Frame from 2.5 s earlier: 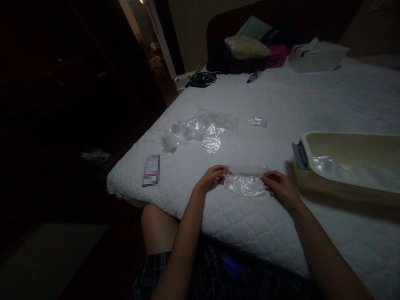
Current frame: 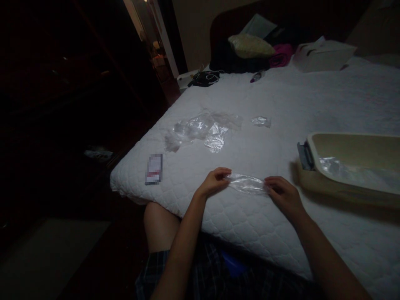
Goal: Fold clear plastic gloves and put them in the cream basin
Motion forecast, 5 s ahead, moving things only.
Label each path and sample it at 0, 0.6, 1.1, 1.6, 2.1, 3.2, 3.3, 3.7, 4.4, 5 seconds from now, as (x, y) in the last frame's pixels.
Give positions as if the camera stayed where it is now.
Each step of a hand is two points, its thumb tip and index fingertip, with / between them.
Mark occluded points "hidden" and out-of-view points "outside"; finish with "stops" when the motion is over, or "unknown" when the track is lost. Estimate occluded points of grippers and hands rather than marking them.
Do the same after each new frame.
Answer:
clear plastic glove: (247, 184) (242, 184) (248, 186) (238, 183) (239, 192) (241, 178) (241, 179) (233, 176) (243, 179) (242, 181)
left hand: (231, 183)/(232, 175) (232, 186)/(235, 179) (228, 192)/(234, 183) (228, 200)/(229, 189) (230, 191)/(235, 188) (233, 179)/(231, 183) (234, 178)/(231, 182) (233, 179)/(232, 183) (233, 183)/(238, 179) (238, 190)/(240, 180)
right hand: (267, 188)/(264, 185) (241, 199)/(244, 180) (266, 189)/(267, 179) (250, 194)/(241, 186) (249, 194)/(242, 187) (247, 182)/(249, 181) (247, 183)/(249, 178) (239, 179)/(235, 174) (253, 177)/(252, 171) (252, 186)/(249, 181)

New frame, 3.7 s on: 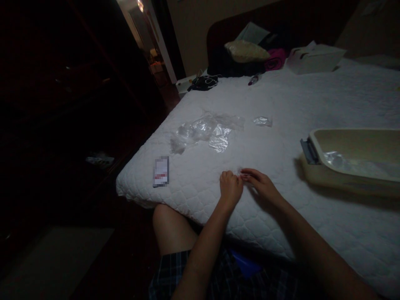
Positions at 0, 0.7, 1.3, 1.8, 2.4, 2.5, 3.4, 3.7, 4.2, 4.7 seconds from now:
clear plastic glove: (241, 174) (250, 177) (251, 179) (258, 179) (261, 181) (261, 180) outside outside (383, 171) (377, 169)
left hand: (240, 177)/(239, 182) (241, 182)/(245, 177) (247, 187)/(248, 178) (251, 181)/(248, 183) (259, 182)/(252, 180) (259, 183)/(252, 180) (255, 177)/(253, 182) stops
right hand: (247, 177)/(242, 172) (260, 174)/(258, 169) (260, 183)/(257, 179) (267, 178)/(265, 174) (266, 176)/(265, 177) (267, 176)/(266, 177) outside outside (385, 177)/(374, 176) (388, 172)/(378, 173)

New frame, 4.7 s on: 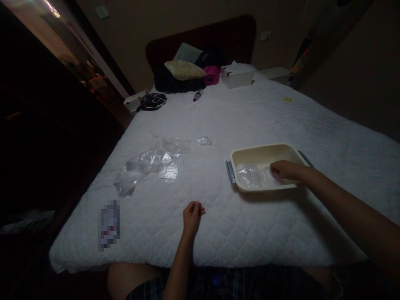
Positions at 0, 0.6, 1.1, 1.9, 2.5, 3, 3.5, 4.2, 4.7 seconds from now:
clear plastic glove: (272, 174) (286, 175) hidden hidden hidden hidden hidden hidden hidden
clear plastic glove: (169, 172) (169, 172) (169, 172) (164, 180) (193, 198) (197, 201) (198, 200) (192, 206) (198, 204)
left hand: (199, 202)/(201, 206) (192, 208)/(196, 210) (174, 193)/(175, 188) (155, 173)/(159, 176) (183, 191)/(189, 196) (181, 196)/(187, 201) (191, 205)/(189, 204) (181, 204)/(178, 205) (179, 201)/(179, 195)
right hand: (279, 173)/(275, 175) (201, 195)/(199, 186) (202, 194)/(202, 187) (202, 194)/(201, 187) (199, 205)/(197, 192) (199, 197)/(203, 193) (205, 191)/(205, 198) (193, 206)/(195, 204) (205, 198)/(208, 195)

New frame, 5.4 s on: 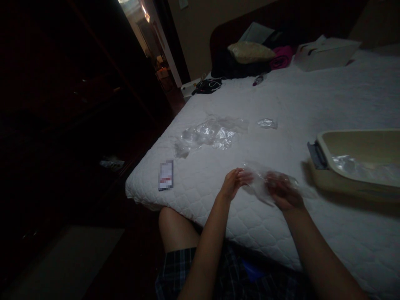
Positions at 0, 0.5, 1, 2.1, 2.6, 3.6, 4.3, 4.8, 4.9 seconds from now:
clear plastic glove: (267, 183) (252, 179) (251, 199) (250, 198) (276, 199) (257, 196) (255, 188) stops
left hand: (239, 169)/(244, 171) (229, 169)/(234, 170) (230, 170)/(239, 167) (234, 174)/(241, 172) (240, 166)/(252, 159) (227, 173)/(227, 179) (239, 178)/(237, 169) (239, 179)/(237, 172) (235, 176)/(235, 170)
right hand: (275, 181)/(278, 177) (273, 180)/(274, 179) (278, 170)/(260, 181) (275, 178)/(269, 177) (311, 168)/(299, 153) (263, 165)/(270, 157) (272, 192)/(273, 178) (275, 194)/(278, 179) (281, 191)/(283, 176)

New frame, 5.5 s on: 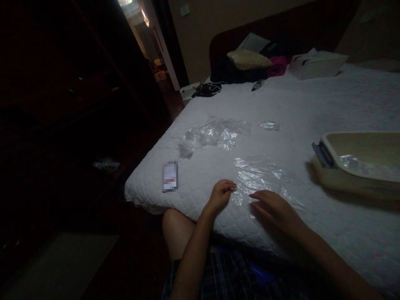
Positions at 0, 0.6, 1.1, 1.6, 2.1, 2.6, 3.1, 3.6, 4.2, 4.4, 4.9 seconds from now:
left hand: (230, 189)/(237, 188) (231, 192)/(239, 188) (238, 187)/(238, 187) (242, 187)/(239, 187) (242, 193)/(243, 191) (244, 195)/(246, 192) (245, 197)/(247, 193) (245, 197)/(247, 194) (243, 196)/(245, 193) (242, 195)/(243, 193) (240, 193)/(242, 187)
right hand: (256, 204)/(250, 197) (241, 197)/(240, 200) (252, 182)/(251, 180) (254, 182)/(253, 183) (260, 206)/(248, 201) (259, 206)/(251, 202) (256, 186)/(254, 181) (254, 182)/(253, 183) (251, 183)/(248, 183) (251, 182)/(247, 182) (265, 195)/(260, 191)

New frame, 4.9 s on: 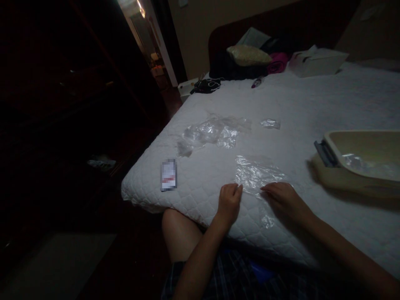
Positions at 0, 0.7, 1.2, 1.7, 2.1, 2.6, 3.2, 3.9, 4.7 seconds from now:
left hand: (240, 192)/(242, 186) (250, 205)/(255, 196) (250, 204)/(256, 197) (252, 205)/(257, 198) (252, 205)/(257, 199) (251, 205)/(256, 199) (250, 204)/(256, 197) (263, 212)/(269, 204) (264, 212)/(269, 205)
right hand: (266, 194)/(261, 191) (277, 211)/(265, 208) (268, 196)/(265, 195) (267, 192)/(263, 190) (263, 187)/(261, 182) (262, 190)/(259, 190) (281, 197)/(275, 192) (297, 218)/(282, 212) (283, 202)/(277, 196)

